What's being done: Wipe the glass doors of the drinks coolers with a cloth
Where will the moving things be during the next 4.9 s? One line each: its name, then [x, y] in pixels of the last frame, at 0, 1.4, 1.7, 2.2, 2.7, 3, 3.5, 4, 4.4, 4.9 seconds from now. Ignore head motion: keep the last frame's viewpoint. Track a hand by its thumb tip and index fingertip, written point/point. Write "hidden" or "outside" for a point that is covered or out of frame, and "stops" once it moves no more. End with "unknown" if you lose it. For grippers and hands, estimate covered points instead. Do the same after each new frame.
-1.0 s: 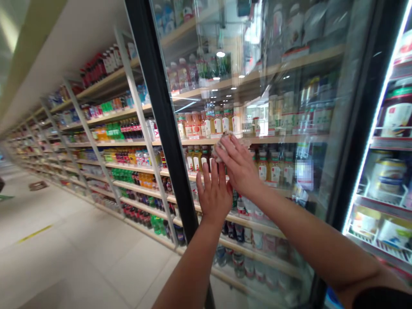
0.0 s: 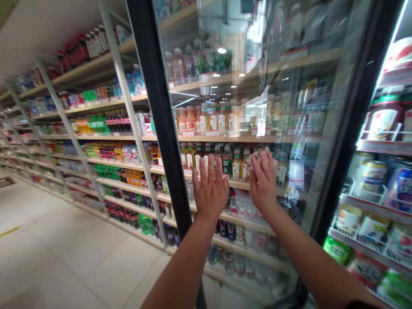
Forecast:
small pale cleaning cloth: [259, 159] [250, 148] [246, 139] [244, 140] [253, 129] [253, 148] [262, 152] [280, 150] [286, 154] [286, 148]
right hand: [250, 178]/[248, 163] [251, 157]/[247, 139] [247, 149]/[243, 129] [243, 152]/[234, 133] [253, 145]/[246, 126] [255, 158]/[249, 141] [261, 164]/[257, 151] [275, 163]/[274, 148] [282, 167]/[280, 153] [280, 162]/[282, 145]

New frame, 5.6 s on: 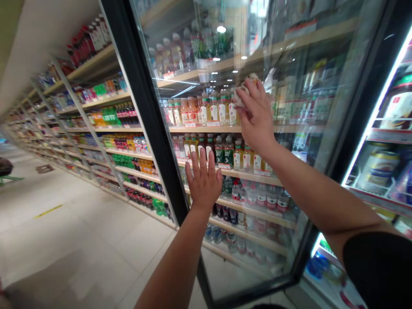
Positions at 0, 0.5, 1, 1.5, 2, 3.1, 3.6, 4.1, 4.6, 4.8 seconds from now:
small pale cleaning cloth: [247, 92] [236, 101] [227, 108] [275, 129] [270, 159] [303, 169] [302, 180] [286, 185] [248, 209] [247, 194]
framed glass cooler door: [250, 139] [253, 140] [253, 141] [251, 140] [253, 139] [254, 151] [250, 149] [248, 151] [253, 154] [254, 154]
left hand: [218, 171]/[211, 152] [218, 171]/[211, 152] [217, 171]/[210, 152] [218, 170]/[210, 151] [214, 175]/[215, 161] [221, 183]/[214, 166] [220, 203]/[217, 189] stops
right hand: [238, 118]/[231, 96] [230, 116]/[220, 97] [229, 125]/[212, 110] [265, 148]/[262, 132] [269, 169]/[263, 158] [296, 179]/[299, 164] [293, 189]/[300, 176] [278, 194]/[282, 180] [251, 214]/[239, 206] [246, 211]/[234, 201]

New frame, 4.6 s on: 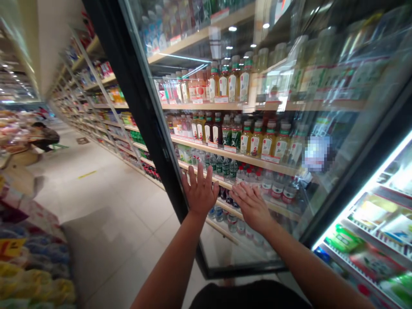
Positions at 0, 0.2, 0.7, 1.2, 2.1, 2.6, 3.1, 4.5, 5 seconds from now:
small pale cleaning cloth: [244, 191] [245, 176] [241, 179] [240, 178] [230, 152] [226, 146] [247, 153] [228, 174] [257, 271]
framed glass cooler door: [259, 133] [260, 133] [259, 132] [261, 133] [263, 134] [261, 132] [258, 130] [227, 129] [263, 141]
left hand: [216, 182]/[211, 168] [217, 182]/[211, 168] [218, 181]/[210, 166] [219, 180]/[210, 166] [219, 182]/[211, 168] [218, 182]/[210, 168] [218, 180]/[210, 167] [216, 197]/[209, 179] unknown
right hand: [247, 198]/[234, 187] [242, 193]/[230, 181] [240, 194]/[228, 183] [239, 188]/[228, 176] [228, 167]/[215, 151] [223, 163]/[211, 148] [251, 161]/[241, 146] [230, 189]/[219, 176] [235, 289]/[250, 242]

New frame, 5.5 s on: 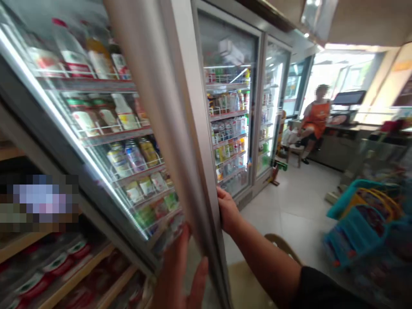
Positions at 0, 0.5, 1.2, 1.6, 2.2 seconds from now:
small pale cleaning cloth: [161, 205] [220, 153] [197, 137] [155, 138] [141, 104]
framed glass cooler door: [126, 150] [158, 133] [145, 134] [126, 128] [126, 128]
right hand: [207, 194]/[202, 187] [221, 156]/[222, 146] [198, 139]/[197, 131] [156, 141]/[150, 130] [139, 112]/[131, 99]

